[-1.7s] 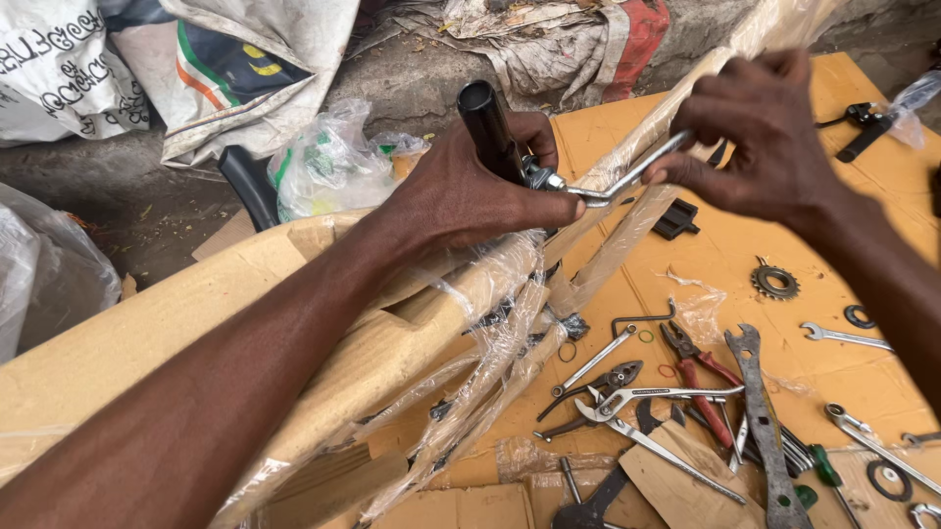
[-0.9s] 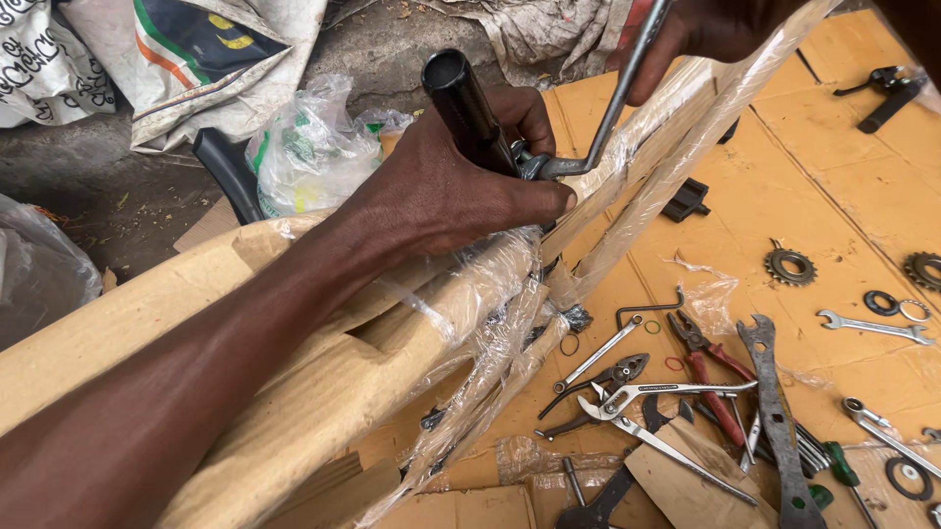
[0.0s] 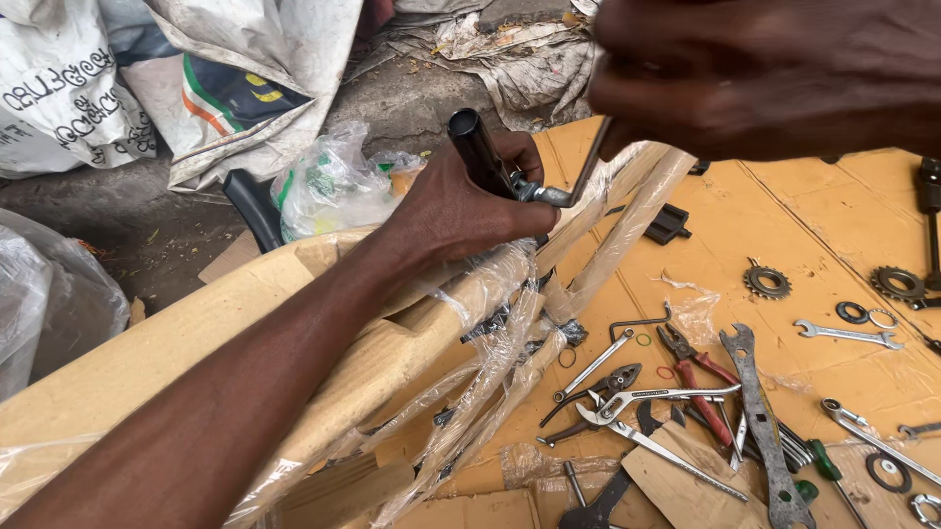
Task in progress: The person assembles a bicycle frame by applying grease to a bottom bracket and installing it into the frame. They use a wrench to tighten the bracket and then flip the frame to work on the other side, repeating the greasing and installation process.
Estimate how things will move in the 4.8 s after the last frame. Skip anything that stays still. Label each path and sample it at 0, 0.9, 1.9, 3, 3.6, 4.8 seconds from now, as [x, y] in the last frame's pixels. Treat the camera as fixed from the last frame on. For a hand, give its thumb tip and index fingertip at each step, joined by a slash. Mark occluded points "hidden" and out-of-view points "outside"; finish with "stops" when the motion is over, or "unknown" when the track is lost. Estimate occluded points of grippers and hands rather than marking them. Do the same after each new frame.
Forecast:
bicycle frame wrapped in cardboard and plastic: [507, 275] [516, 258] [506, 282] [493, 269] [491, 266] [486, 286]
silver offset ring wrench: [591, 159] [637, 152] [785, 428] [728, 444] stops
left hand: [544, 224]/[521, 199] [544, 207]/[521, 185] [526, 217]/[489, 201] [561, 339]/[520, 292] [438, 359]/[426, 327] [453, 343]/[433, 308]
right hand: [664, 127]/[662, 77] [618, 133]/[662, 122] [807, 412]/[799, 381] [638, 154]/[666, 123] [662, 157]/[700, 150] [667, 133]/[658, 133]

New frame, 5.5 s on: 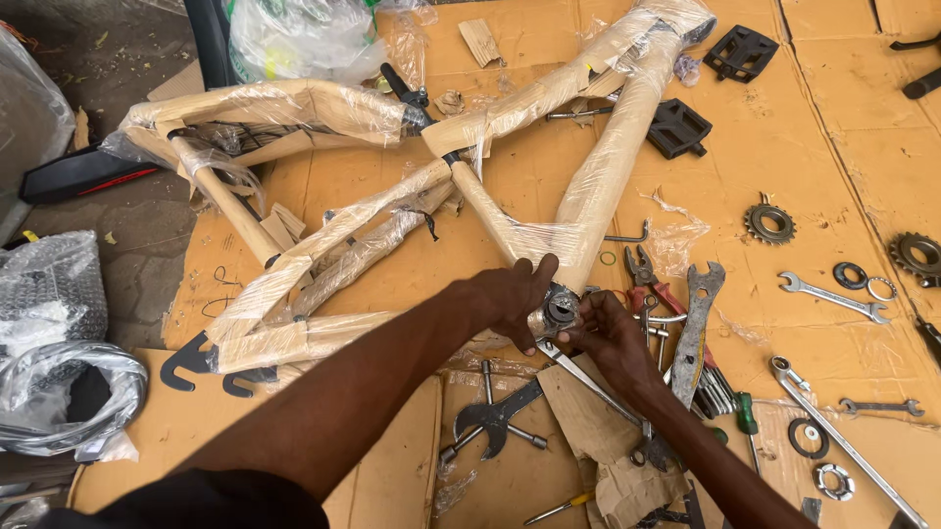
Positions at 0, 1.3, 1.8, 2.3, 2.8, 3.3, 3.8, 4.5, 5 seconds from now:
bicycle frame wrapped in cardboard and plastic: [451, 169] [436, 183] [441, 180] [442, 185] [431, 189] [420, 192] [421, 190] [430, 186] [418, 192]
creased brown cardboard sheet: [591, 414] [591, 414] [591, 414] [583, 409] [729, 377] [525, 493] stops
small torn cardboard wrapping piece: hidden hidden hidden hidden [484, 324] [484, 324] [485, 324] [496, 331] [538, 206]
left hand: [528, 356]/[546, 271] [537, 349]/[531, 277] [522, 345]/[535, 275] [503, 339]/[528, 302] [412, 314]/[373, 326] [423, 309]/[408, 302] [391, 308]/[381, 308] [391, 297]/[394, 306] [376, 300]/[379, 306]
right hand: [561, 334]/[576, 316] [555, 338]/[563, 339] [510, 456]/[502, 451] [582, 468]/[579, 404] [716, 406]/[710, 394] [511, 350]/[508, 303] [522, 346]/[529, 340] [515, 384]/[541, 329] [532, 190]/[527, 192]

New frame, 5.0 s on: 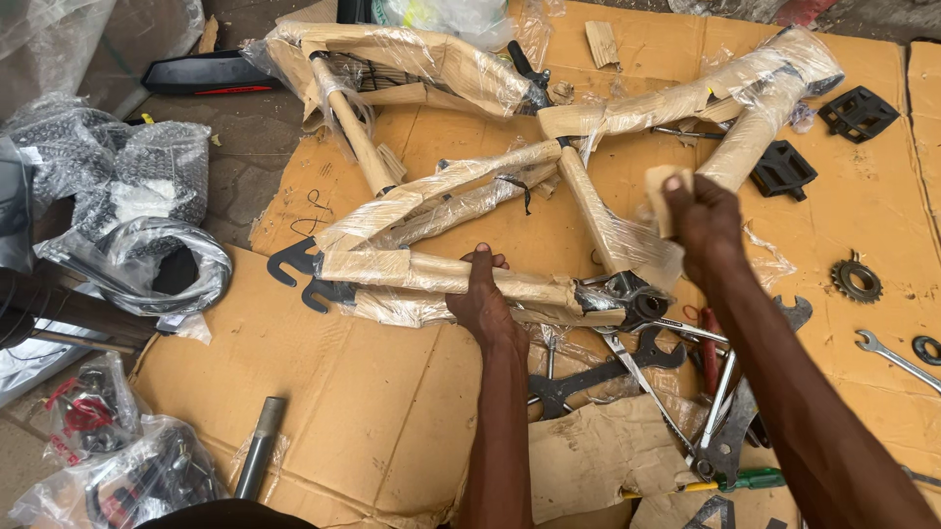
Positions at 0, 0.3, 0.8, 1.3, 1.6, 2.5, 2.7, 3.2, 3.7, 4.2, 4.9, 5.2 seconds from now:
bicycle frame wrapped in cardboard and plastic: [563, 151] [566, 149] [573, 149] [571, 153] [572, 152] [580, 113] [587, 119] [581, 151] stops
small torn cardboard wrapping piece: [666, 198] [595, 436] hidden hidden hidden hidden hidden hidden hidden hidden hidden hidden
crumpled clear plastic wrap scrap: hidden hidden hidden hidden hidden hidden hidden [641, 252] [632, 297] [629, 294] [596, 292] [590, 292]
left hand: [484, 246]/[480, 254] [481, 233]/[453, 264] [452, 249]/[454, 255] [448, 255]/[448, 269] [444, 257]/[447, 272] [429, 162]/[438, 165] [439, 181]/[449, 186] [463, 265]/[479, 273] [464, 264]/[482, 273] [463, 265]/[484, 273] [466, 269]/[482, 279] [463, 268]/[472, 277]
right hand: [662, 181]/[651, 184] [588, 378]/[579, 354] [536, 329]/[526, 300] [550, 342]/[538, 311] [530, 343]/[537, 330] [606, 364]/[618, 364] [603, 443]/[597, 430] [557, 300]/[584, 296] [590, 310]/[612, 312] [603, 273]/[586, 278] [592, 302]/[608, 310] [597, 300]/[607, 298]

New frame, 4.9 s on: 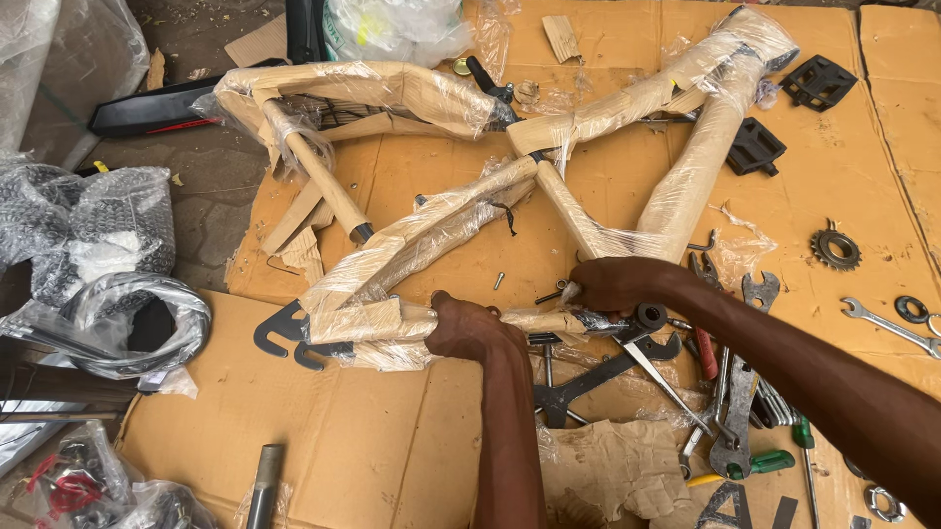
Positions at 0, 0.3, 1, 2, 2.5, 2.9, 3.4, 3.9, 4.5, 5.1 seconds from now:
creased brown cardboard sheet: [609, 470] [609, 470] [609, 470] [609, 496] [603, 474] [603, 474] [603, 474] [603, 474] [593, 509] [582, 528]
crumpled clear plastic wrap scrap: [573, 294] [568, 294] [548, 199] [544, 462] hidden hidden hidden hidden hidden hidden
thin clear plastic wrap strip: hidden hidden hidden [585, 322] [597, 328] [589, 352] [579, 305] [505, 249] [554, 417] [551, 447]
right hand: [571, 305]/[588, 311] [576, 302]/[585, 299] [595, 246]/[570, 207] [560, 450]/[566, 451] [583, 350]/[588, 345] [571, 381]/[564, 391] [601, 330]/[586, 292] [496, 239]/[498, 252] [561, 488]/[534, 422] [605, 495]/[579, 457]

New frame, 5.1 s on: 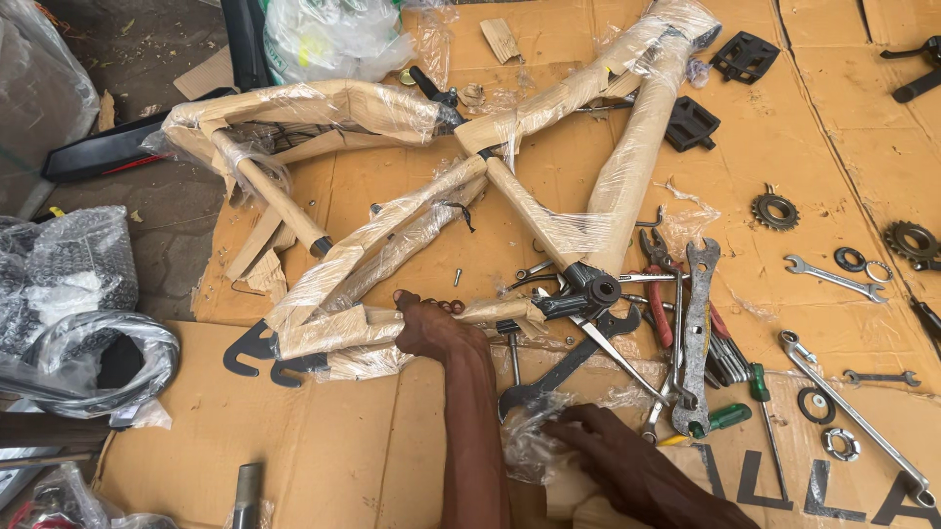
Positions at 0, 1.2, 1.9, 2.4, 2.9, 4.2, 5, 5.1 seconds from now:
creased brown cardboard sheet: [566, 507] hidden hidden [770, 375] hidden hidden hidden hidden
left hand: [397, 292]/[422, 304] [378, 273]/[324, 295] [472, 253]/[437, 241] [468, 252]/[445, 243] [478, 237]/[465, 251] [557, 283]/[555, 279] stops
right hand: [589, 473]/[559, 439] [522, 487]/[507, 479] [513, 453]/[493, 441] [692, 380]/[658, 386] unknown

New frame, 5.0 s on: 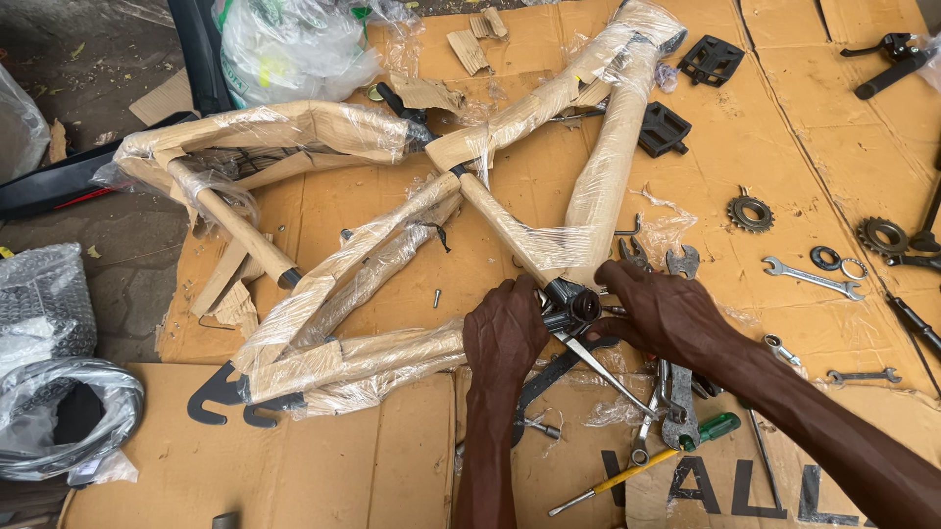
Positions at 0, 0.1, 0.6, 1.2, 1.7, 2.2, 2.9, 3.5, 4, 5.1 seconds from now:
round metal bottom bracket cup: [585, 306] [584, 307] [617, 289] [648, 301] [573, 277] [574, 276] [570, 271] [596, 272] [654, 281] [644, 274]
brown tub of grease: hidden hidden hidden outside outside [856, 274] [773, 268] stops
left hand: [529, 302]/[527, 301] [530, 298]/[529, 298] [575, 260]/[605, 285] [620, 297]/[616, 290] [557, 277]/[563, 262] [561, 272]/[571, 260] [554, 266]/[567, 259] [578, 267]/[593, 258] [634, 276]/[654, 260] [634, 294]/[630, 256]
right hand: [591, 334]/[596, 288] [585, 332]/[576, 283] [616, 315]/[622, 262] [645, 325]/[657, 252] outside [816, 331]/[917, 238] [841, 293]/[778, 251] [798, 312]/[805, 272] [807, 333]/[663, 271] [773, 317]/[655, 283]

